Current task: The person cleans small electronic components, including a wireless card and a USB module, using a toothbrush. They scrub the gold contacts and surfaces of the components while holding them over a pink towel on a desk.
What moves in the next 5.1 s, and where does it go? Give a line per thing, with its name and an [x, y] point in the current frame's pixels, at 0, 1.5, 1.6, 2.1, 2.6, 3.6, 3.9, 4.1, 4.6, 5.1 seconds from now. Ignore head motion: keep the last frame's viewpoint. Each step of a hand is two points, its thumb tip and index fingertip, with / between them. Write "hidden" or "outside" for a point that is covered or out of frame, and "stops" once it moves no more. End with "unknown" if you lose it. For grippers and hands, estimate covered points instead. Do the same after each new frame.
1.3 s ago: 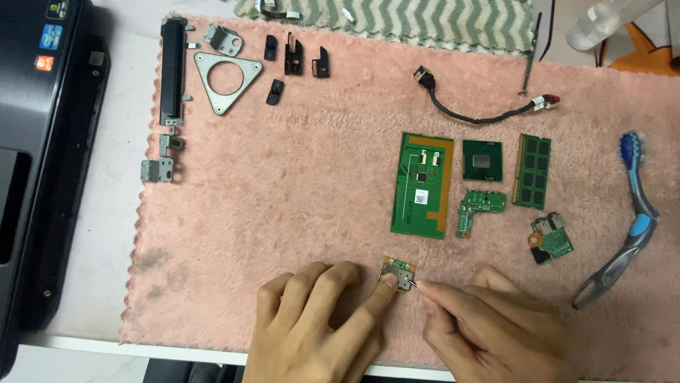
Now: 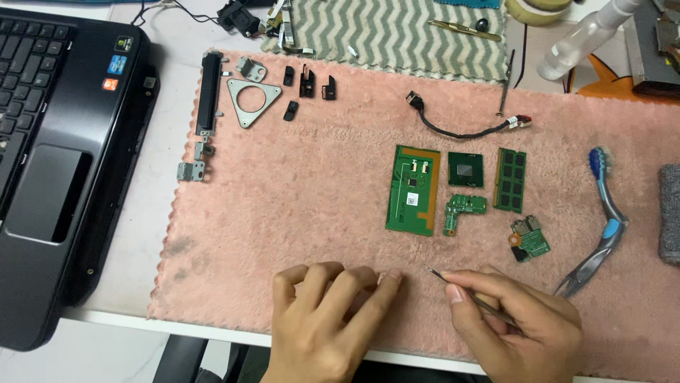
small silver precision screwdriver: [476, 300] [429, 306] [429, 310] [422, 312] [422, 313] stops
left hand: [379, 303]/[397, 273] [370, 287]/[370, 254] [370, 293]/[369, 252] [372, 291]/[370, 257] [373, 292]/[369, 257] [372, 288]/[370, 258] [373, 289]/[370, 258] [373, 289]/[368, 258] [374, 289]/[370, 259] [375, 294]/[370, 260]
right hand: [453, 281]/[447, 271] [412, 284]/[402, 287] [413, 287]/[401, 291] [410, 286]/[401, 293] [412, 291]/[397, 293] [407, 296]/[397, 295] [407, 294]/[400, 295] [408, 291]/[398, 292] [415, 289]/[399, 291] [413, 289]/[398, 287]

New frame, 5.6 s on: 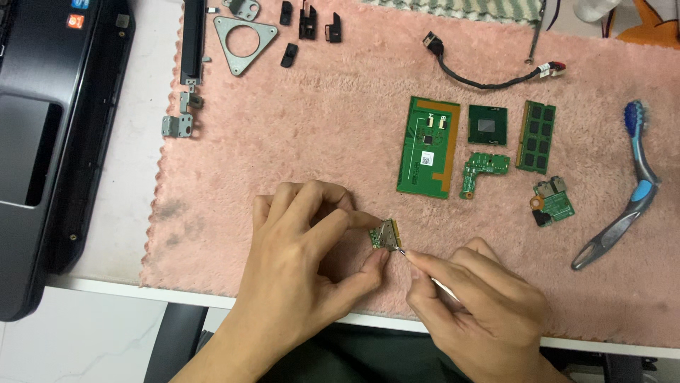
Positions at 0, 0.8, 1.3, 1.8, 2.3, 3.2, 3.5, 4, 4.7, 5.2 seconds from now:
small wireless card with metal shield: [386, 235] [386, 235] [387, 234] [387, 236] [379, 231] [382, 262] stops
small silver precision screwdriver: [439, 284] [438, 283] [436, 283] [434, 281] [442, 277] [446, 272] [442, 281] [445, 285] [444, 285] [439, 287]
left hand: [388, 262]/[380, 228] [388, 260]/[380, 226] [389, 259]/[380, 225] [389, 264]/[379, 226] [385, 254]/[361, 222] [381, 281]/[383, 246] [381, 281]/[383, 249] [377, 275]/[390, 251] stops
right hand: [427, 261]/[410, 254] [431, 258]/[410, 254] [427, 255]/[413, 252] [426, 256]/[414, 252] [428, 260]/[414, 249] [420, 258]/[415, 251] [425, 267]/[412, 262] [417, 268]/[410, 267] stops

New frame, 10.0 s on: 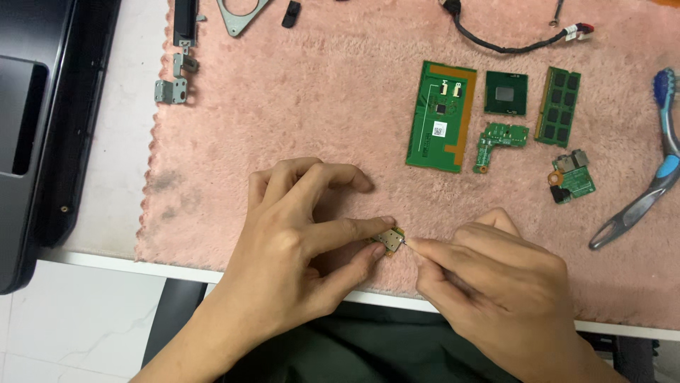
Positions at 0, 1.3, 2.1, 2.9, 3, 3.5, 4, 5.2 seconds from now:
right hand: [429, 241]/[412, 247] [429, 246]/[407, 246] [428, 247]/[407, 251] [430, 244]/[409, 250] [427, 243]/[411, 251] [423, 250]/[412, 232] [426, 246]/[413, 249] [434, 243]/[416, 248]

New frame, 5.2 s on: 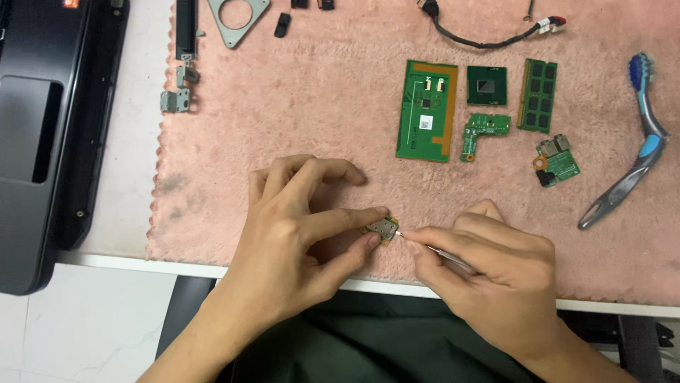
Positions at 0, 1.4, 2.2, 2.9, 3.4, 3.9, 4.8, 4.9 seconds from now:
small silver precision screwdriver: [442, 253] [442, 260] [439, 261] [439, 262] [440, 262] [436, 264] [396, 239] [395, 239]

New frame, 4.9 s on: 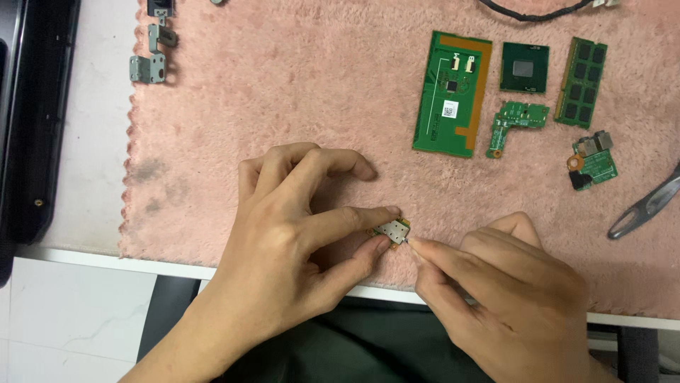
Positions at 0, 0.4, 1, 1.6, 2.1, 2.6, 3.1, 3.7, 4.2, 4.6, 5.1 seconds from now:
small wireless card with metal shield: [394, 231] [395, 231] [390, 229] [386, 223] [366, 222] [357, 226] [360, 223] [360, 223] [357, 223] [361, 224] [369, 227]
small silver precision screwdriver: [408, 243] [409, 243] [481, 248] [508, 227] [466, 175] [405, 156] [403, 162] [405, 163] [404, 167] [403, 167] [399, 161]
left hand: [390, 242]/[398, 222] [391, 241]/[397, 223] [391, 241]/[391, 216] [399, 245]/[385, 207] [400, 270]/[362, 185] [362, 252]/[358, 212] [364, 242]/[364, 210] [361, 241]/[364, 212] [363, 238]/[367, 210] [366, 245]/[359, 210] [372, 255]/[363, 215]
right hand: [431, 238]/[414, 248] [429, 235]/[414, 247] [455, 231]/[436, 214] [471, 247]/[462, 221] [441, 187]/[446, 168] [387, 168]/[395, 150] [384, 175]/[394, 167] [385, 177]/[395, 169] [382, 185]/[401, 177] [379, 183]/[397, 178] [377, 174]/[389, 168]

